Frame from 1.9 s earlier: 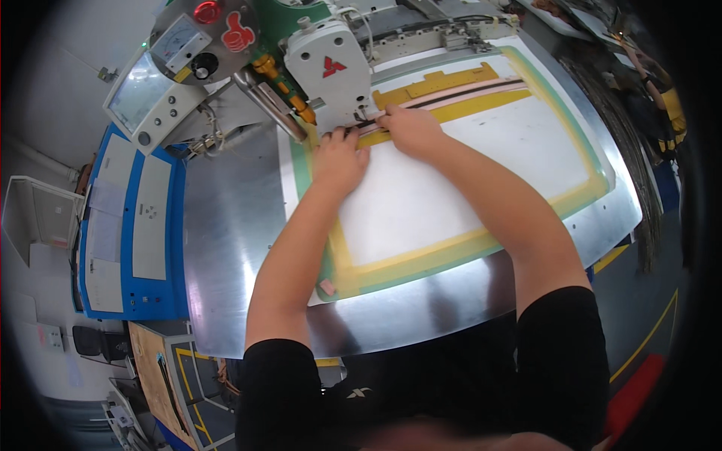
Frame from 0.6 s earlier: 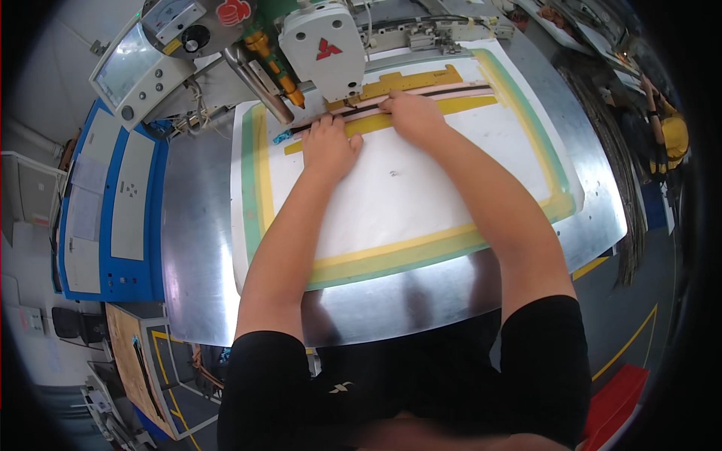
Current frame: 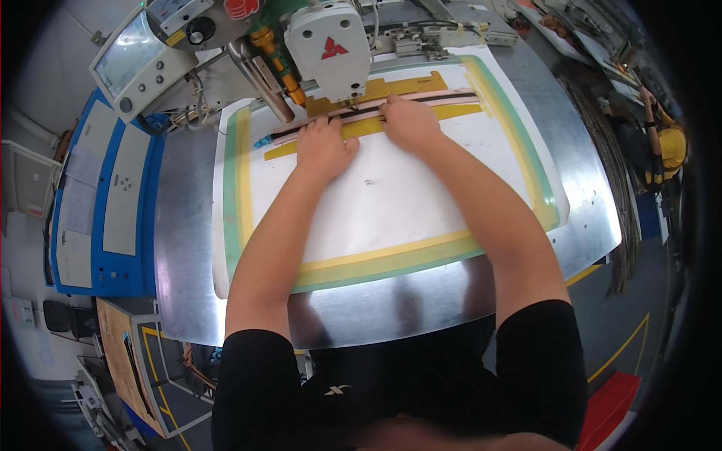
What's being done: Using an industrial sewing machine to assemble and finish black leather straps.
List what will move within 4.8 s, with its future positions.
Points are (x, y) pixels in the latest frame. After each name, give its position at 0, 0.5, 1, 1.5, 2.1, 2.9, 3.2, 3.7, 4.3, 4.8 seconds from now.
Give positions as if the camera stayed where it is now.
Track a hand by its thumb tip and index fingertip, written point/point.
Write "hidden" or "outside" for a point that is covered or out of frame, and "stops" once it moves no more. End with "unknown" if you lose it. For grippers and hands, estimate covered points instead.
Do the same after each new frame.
black strap with blue tip: (365, 110) (369, 114) (368, 114) (354, 116) (328, 116) (310, 123) (299, 126) (288, 129) (295, 132) (315, 125)
white template board with taped border: (378, 186) (381, 194) (374, 196) (372, 193) (316, 179) (309, 185) (300, 188) (292, 196) (309, 200) (332, 187)
left hand: (355, 140)/(342, 118) (371, 143)/(352, 121) (379, 142)/(354, 119) (397, 141)/(369, 116) (396, 133)/(377, 116) (388, 133)/(368, 117) (387, 136)/(367, 118) (380, 137)/(357, 119) (305, 152)/(285, 136) (254, 167)/(239, 151)
right hand: (393, 121)/(389, 117) (416, 115)/(407, 112) (428, 115)/(418, 111) (424, 117)/(413, 113) (430, 106)/(422, 100) (411, 108)/(400, 101) (403, 113)/(390, 102) (391, 123)/(376, 108) (394, 127)/(383, 112) (415, 115)/(410, 100)

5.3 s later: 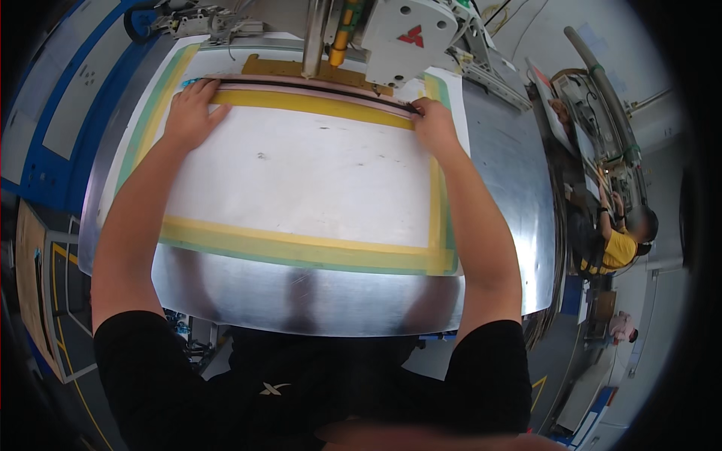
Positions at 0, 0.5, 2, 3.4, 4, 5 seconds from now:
black strap with blue tip: (310, 88) (306, 88) (425, 114) (421, 112) (419, 112) (415, 108)
white template board with taped border: (299, 163) (295, 166) (404, 179) (402, 181) (403, 182) (397, 181)
left hand: (222, 105)/(213, 80) (221, 104)/(208, 80) (370, 131)/(365, 96) (351, 120)/(348, 90) stops
right hand: (415, 116)/(415, 105) (409, 118)/(413, 111) (446, 127)/(452, 126) stops

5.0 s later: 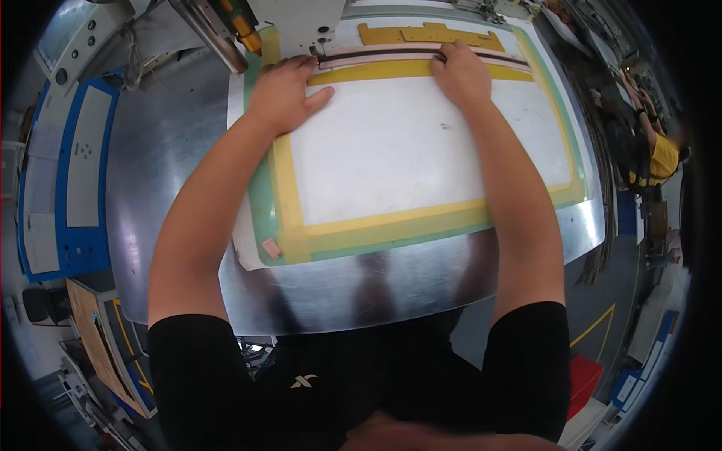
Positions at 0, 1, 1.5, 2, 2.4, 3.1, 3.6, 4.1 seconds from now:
black strap with blue tip: (398, 52) (398, 51) (404, 52) (415, 52) (415, 53) (412, 51) (420, 52) (397, 42)
white template board with taped border: (406, 138) (409, 130) (410, 129) (408, 127) (406, 132) (406, 135) (424, 135) (386, 129)
left hand: (328, 90)/(312, 59) (342, 91)/(316, 57) (349, 91)/(325, 54) (378, 88)/(350, 58) (388, 86)/(365, 56) (396, 83)/(374, 55) (408, 85)/(387, 57) (436, 78)/(412, 56)
right hand: (438, 60)/(445, 58) (445, 59)/(448, 56) (449, 63)/(445, 56) (450, 65)/(441, 56) (447, 67)/(437, 58) (449, 65)/(432, 55) (470, 69)/(455, 61) (475, 61)/(457, 47)

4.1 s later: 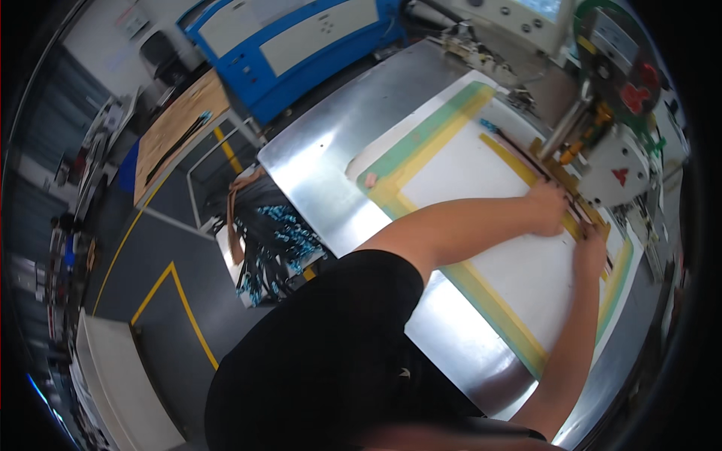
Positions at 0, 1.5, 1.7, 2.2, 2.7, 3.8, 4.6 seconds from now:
black strap with blue tip: (558, 189) (519, 162) (518, 161) (513, 160) (507, 157) (489, 146) (414, 191)
white template board with taped border: (508, 231) (476, 213) (474, 210) (475, 201) (467, 195) stops
left hand: (559, 229)/(558, 206) (540, 213)/(544, 191) (539, 213)/(545, 191) (535, 217)/(544, 192) (530, 213)/(538, 186) (404, 99)/(396, 102) (302, 189)/(292, 200)
right hand: (588, 242)/(585, 225) (577, 240)/(575, 228) (574, 236)/(570, 225) (564, 234)/(561, 217) (553, 235)/(552, 217) (552, 236)/(553, 224) (540, 215)/(537, 205)

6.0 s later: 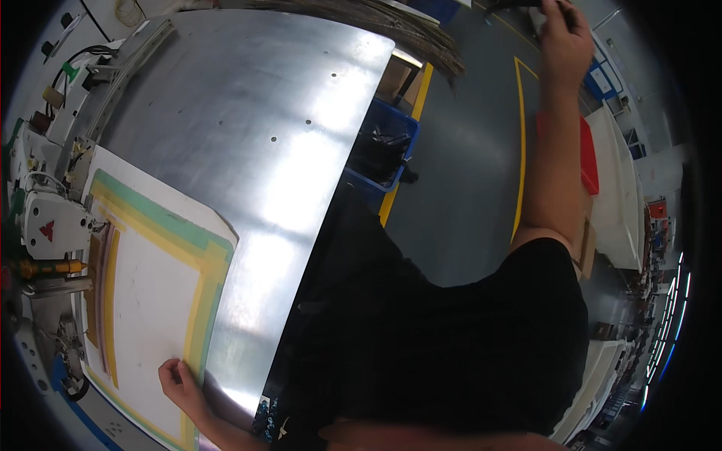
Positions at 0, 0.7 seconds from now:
thin dark offcut strip: (513, 5) (450, 78)
right hand: (555, 8)/(551, 8) (456, 87)/(457, 89)

